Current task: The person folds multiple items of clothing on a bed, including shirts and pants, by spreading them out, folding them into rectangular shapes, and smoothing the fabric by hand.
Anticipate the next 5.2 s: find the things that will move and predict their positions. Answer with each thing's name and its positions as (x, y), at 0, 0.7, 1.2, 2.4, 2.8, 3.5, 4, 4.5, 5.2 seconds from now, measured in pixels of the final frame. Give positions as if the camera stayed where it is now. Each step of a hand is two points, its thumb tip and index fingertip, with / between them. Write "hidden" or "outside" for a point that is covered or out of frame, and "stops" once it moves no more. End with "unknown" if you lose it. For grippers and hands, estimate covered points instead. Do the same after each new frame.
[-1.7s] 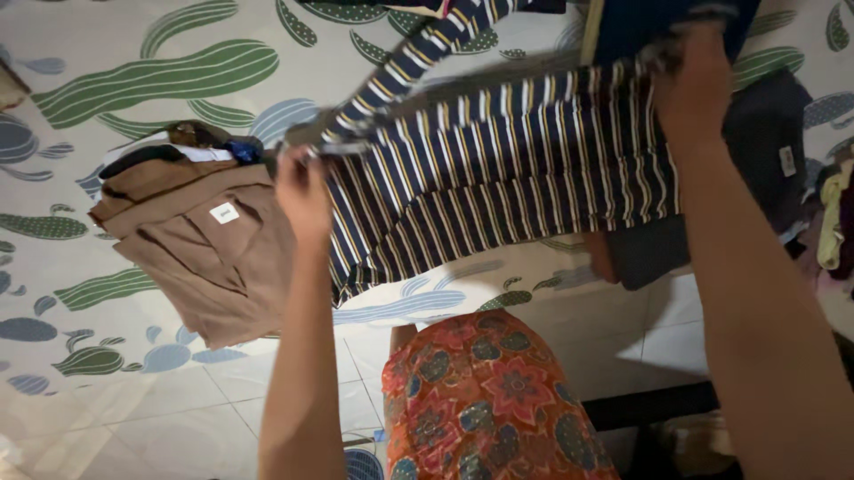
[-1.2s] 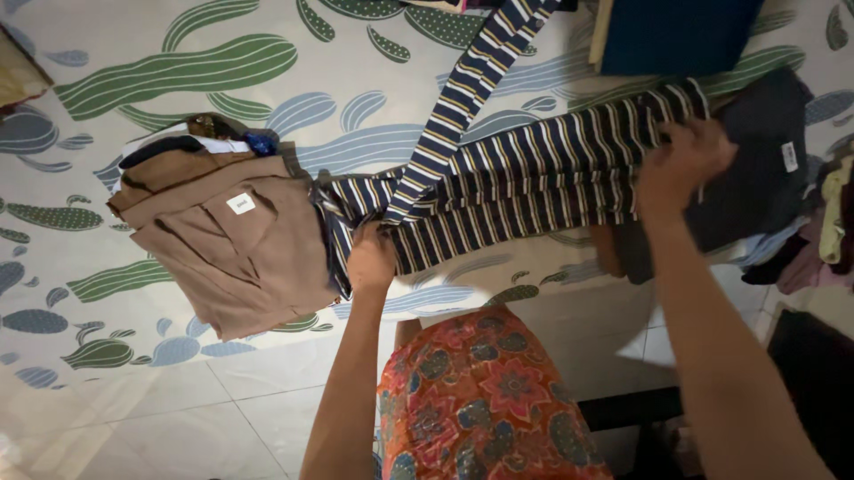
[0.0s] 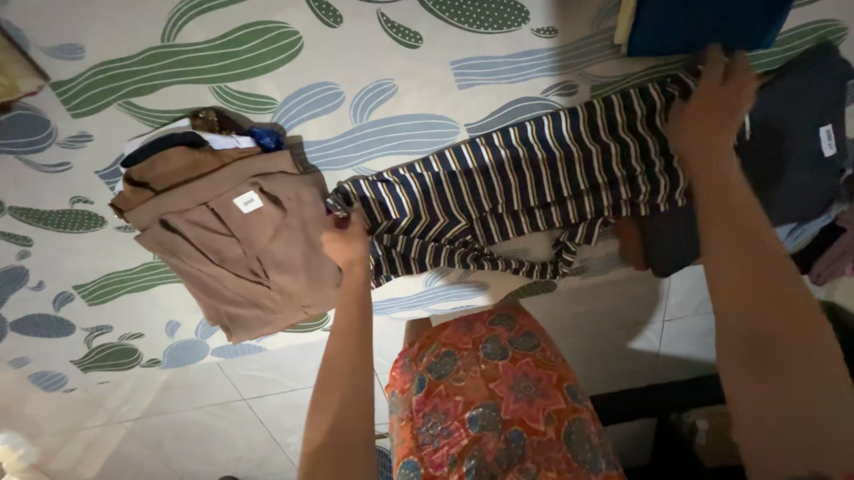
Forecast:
navy striped long-sleeve shirt: (520, 180) (528, 168) (481, 133) (475, 124) (487, 118) (512, 94) (508, 95) (492, 101) (500, 109)
left hand: (353, 208)/(343, 216) (318, 176)/(325, 170) (261, 148)/(238, 140) (356, 207)/(359, 199) (370, 196)/(367, 188) (360, 105)/(347, 104) (478, 121)/(449, 81) (290, 104)/(266, 87) (406, 212)/(371, 208)
right hand: (685, 99)/(710, 60) (708, 86)/(725, 57) (646, 49)/(671, 29) (629, 197)/(629, 185) (612, 175)/(625, 162) (709, 52)/(725, 40) (483, 124)/(485, 81) (680, 11)/outside (674, 47)/(723, 23)

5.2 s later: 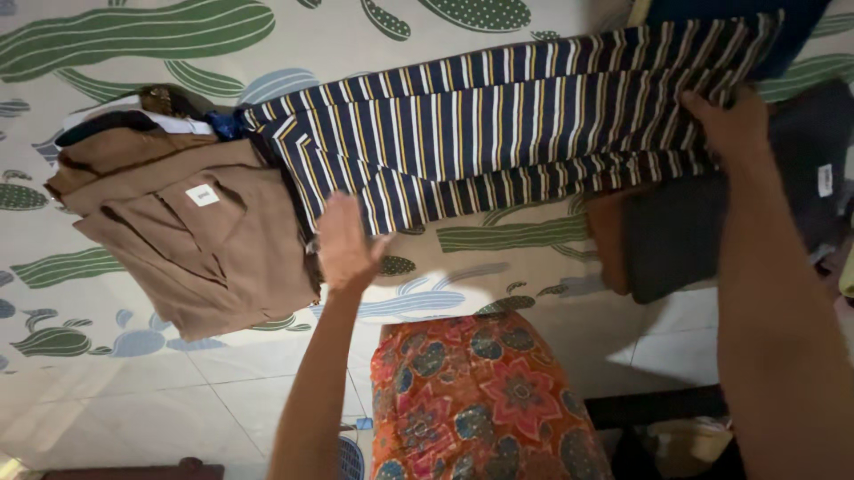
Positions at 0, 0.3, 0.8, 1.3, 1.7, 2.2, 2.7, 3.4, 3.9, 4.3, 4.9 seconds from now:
navy striped long-sleeve shirt: (500, 131) (495, 132) (399, 154) (378, 153) (351, 168) (390, 133) (403, 136) (384, 135) (383, 131) (384, 124) (389, 156)
left hand: (389, 235)/(350, 227) (379, 206)/(332, 181) (332, 170)/(388, 152) (305, 179)/(297, 178) (369, 186)/(342, 161) (300, 175)/(337, 159) (374, 242)/(364, 241) (280, 60)/(274, 76) (370, 100)/(332, 61) (390, 166)/(359, 136) (377, 258)/(370, 248)
right hand: (691, 96)/(742, 78) (678, 119)/(697, 107) (392, 216)/(401, 177) (486, 168)/(491, 157) (401, 208)/(404, 188) (419, 244)/(390, 226) (474, 212)/(488, 215) (452, 22)/(463, 23) (369, 110)/(391, 59) (411, 170)/(433, 132) (474, 227)/(479, 221)

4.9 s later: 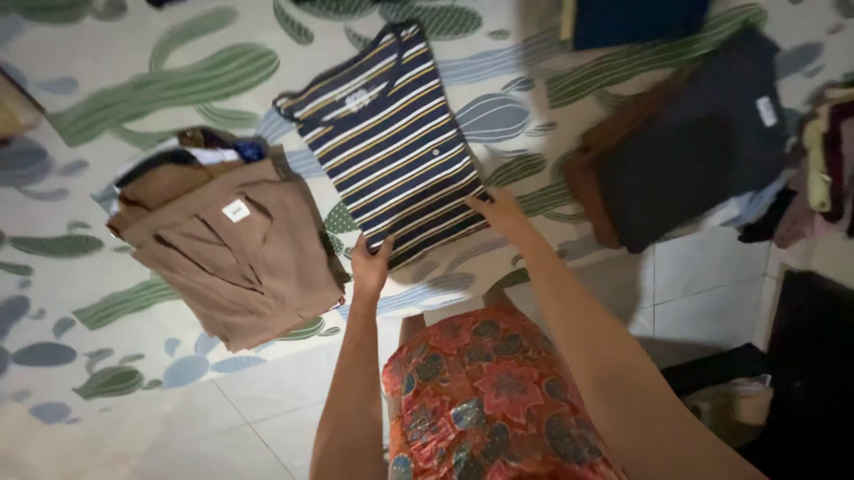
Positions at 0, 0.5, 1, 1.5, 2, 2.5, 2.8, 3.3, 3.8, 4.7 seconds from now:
navy striped long-sleeve shirt: (387, 149) (567, 216) outside (685, 195) (684, 195) (728, 208) (703, 192) (418, 124) (406, 118) (402, 154)
dark gray folded garment: (694, 147) (694, 147) (694, 147) (694, 147) (716, 226) (703, 310) (746, 279) (536, 135) (485, 66) (477, 96)
left hand: (393, 236)/(385, 230) (542, 261)/(532, 249) outside (640, 211)/(627, 199) (625, 215)/(598, 189) (671, 254)/(656, 253) (628, 194)/(638, 196) (366, 162)/(379, 147) (379, 163)/(334, 139) (404, 177)/(359, 147)
right hand: (470, 195)/(475, 191) (652, 243)/(639, 236) outside (656, 278)/(655, 271) (654, 267)/(628, 253) (737, 271)/(720, 252) (740, 246)/(734, 222) (483, 217)/(480, 189) (453, 168)/(471, 139) (447, 145)/(473, 105)

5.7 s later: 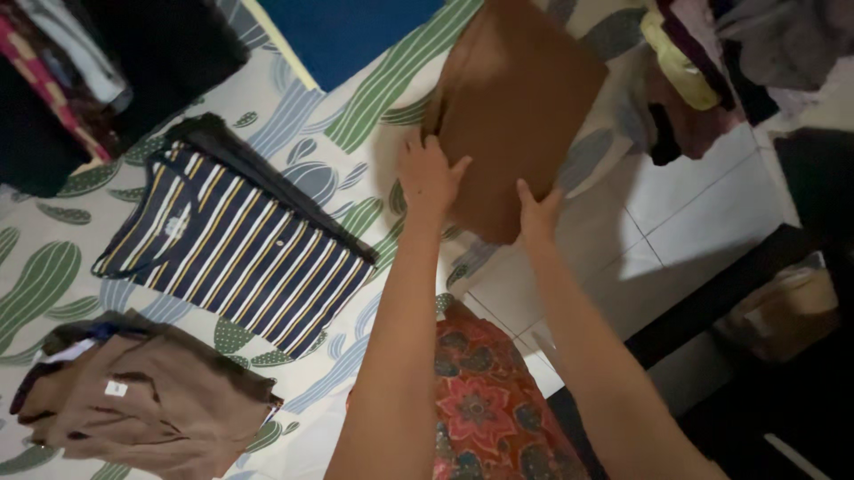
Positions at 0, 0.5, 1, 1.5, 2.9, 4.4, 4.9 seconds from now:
rust-brown folded garment: (510, 113) (480, 180) (439, 226) (201, 320) (196, 358) (207, 362) (237, 354)
taupe shirt with white label: (160, 407) (160, 407) (160, 407) (160, 407) outside outside outside
left hand: (464, 160)/(433, 139) (443, 213)/(415, 207) (394, 331)/(386, 305) (223, 463)/(239, 438) outside outside outside
right hand: (523, 183)/(550, 175) (507, 218)/(494, 215) (436, 286)/(415, 260) (102, 469)/(94, 418) outside/(78, 462) (159, 415)/(176, 400) (192, 401)/(203, 396)

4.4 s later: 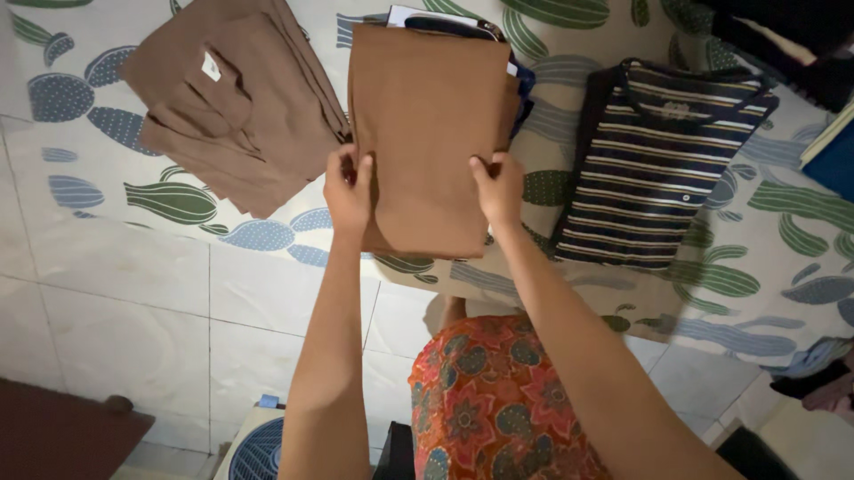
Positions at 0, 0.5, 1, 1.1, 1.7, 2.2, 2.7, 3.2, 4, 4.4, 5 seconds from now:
rust-brown folded garment: (427, 140) (438, 160) (425, 155) (392, 153) stops
taupe shirt with white label: (233, 104) (233, 104) (240, 93) (239, 92) (502, 130) outside outside outside outside hidden hidden
left hand: (367, 160)/(356, 153) (380, 182)/(378, 179) (278, 158)/(297, 148) (266, 153)/(282, 140) (457, 178)/(432, 149) (752, 211)/(718, 179) (696, 162)/(711, 112) (653, 211)/(666, 200) (690, 409)/(707, 388) unknown
right hand: (475, 162)/(492, 168) (492, 181)/(496, 187) (494, 181)/(514, 168) (494, 187)/(515, 168) (593, 177)/(522, 174) (814, 184)/(824, 154) (790, 202)/outside (756, 233)/(771, 209) (797, 381)/(805, 352) unknown

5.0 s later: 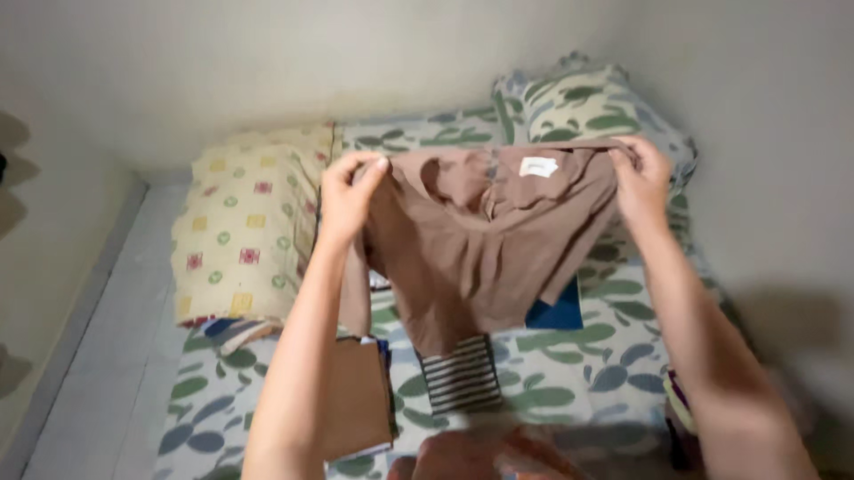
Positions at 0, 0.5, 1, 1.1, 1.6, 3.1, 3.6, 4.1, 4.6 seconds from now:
taupe shirt with white label: (480, 240) (529, 249) (540, 254) (546, 246) (624, 237) (513, 298) (509, 314) (506, 308) (505, 285)
left hand: (389, 166)/(387, 164) (417, 184)/(416, 181) (432, 156)/(427, 151) (441, 150)/(442, 144) (570, 126)/(576, 111) (462, 348)/(457, 352) (464, 392)/(452, 399) (475, 368)/(473, 379) (445, 300)/(441, 303)
right hand: (606, 156)/(604, 146) (651, 156)/(648, 151) (657, 171)/(662, 177) (685, 179)/(682, 179) (787, 191)/(788, 198) (534, 352)/(531, 355) (596, 342)/(602, 347) (606, 345)/(601, 343) (596, 289)/(597, 289)

